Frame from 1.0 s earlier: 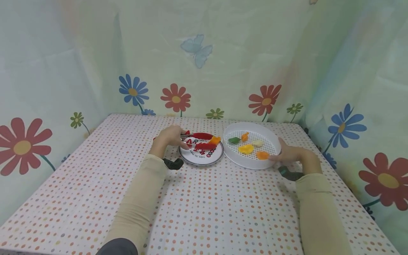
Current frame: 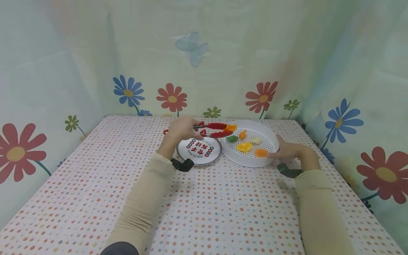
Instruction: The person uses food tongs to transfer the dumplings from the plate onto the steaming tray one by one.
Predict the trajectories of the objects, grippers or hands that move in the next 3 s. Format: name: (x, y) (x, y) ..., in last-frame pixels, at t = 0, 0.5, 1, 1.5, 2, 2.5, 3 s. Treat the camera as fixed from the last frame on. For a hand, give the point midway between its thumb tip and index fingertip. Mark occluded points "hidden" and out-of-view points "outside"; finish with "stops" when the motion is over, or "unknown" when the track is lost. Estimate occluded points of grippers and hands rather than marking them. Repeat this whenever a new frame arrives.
red-tipped metal food tongs: (202, 130) (218, 131) (226, 132) (225, 134) (204, 130) (193, 143) (191, 147)
orange dumpling: (231, 128) (242, 135) (245, 139) stops
left hand: (210, 132) (227, 136) (236, 135) (236, 137) (214, 130) (198, 147) (197, 152)

